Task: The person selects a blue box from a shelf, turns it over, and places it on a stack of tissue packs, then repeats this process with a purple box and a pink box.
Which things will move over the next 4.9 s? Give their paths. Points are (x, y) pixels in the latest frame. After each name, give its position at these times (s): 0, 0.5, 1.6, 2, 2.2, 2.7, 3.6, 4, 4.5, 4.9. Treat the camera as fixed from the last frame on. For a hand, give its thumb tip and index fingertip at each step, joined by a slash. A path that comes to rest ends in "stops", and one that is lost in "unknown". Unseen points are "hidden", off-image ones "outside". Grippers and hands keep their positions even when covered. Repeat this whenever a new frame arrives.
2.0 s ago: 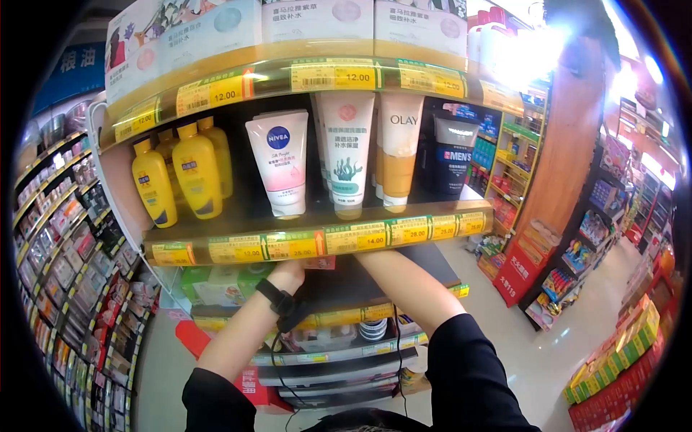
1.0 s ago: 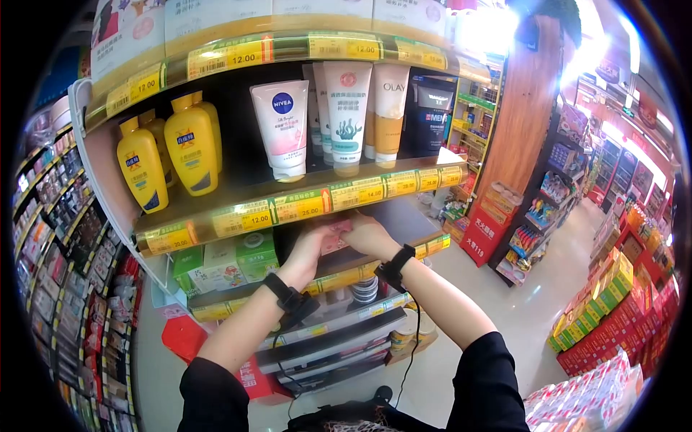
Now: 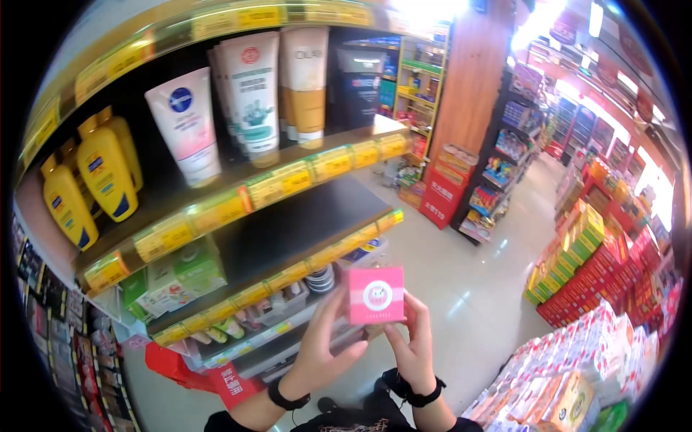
pink box with round white cat logo: (376, 295) (477, 347) (504, 412) outside outside hidden hidden hidden hidden hidden
left hand: (363, 346)/(343, 285) (451, 382)/(455, 340) (476, 421)/(505, 388) outside outside unknown
right hand: (384, 327)/(403, 291) (483, 370)/(498, 343) outside/(516, 422) outside unknown

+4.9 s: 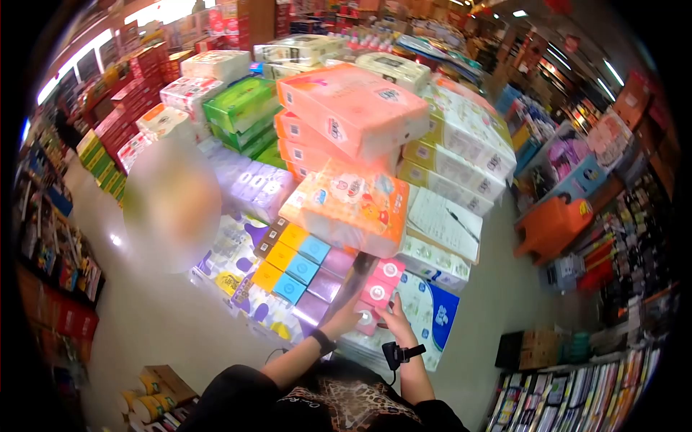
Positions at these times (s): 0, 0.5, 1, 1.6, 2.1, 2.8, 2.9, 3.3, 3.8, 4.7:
right hand: (376, 308)/(395, 293) (380, 301)/(391, 280) (378, 297)/(389, 278) (379, 294)/(388, 276) (379, 296)/(386, 278) (378, 297)/(392, 274) stops

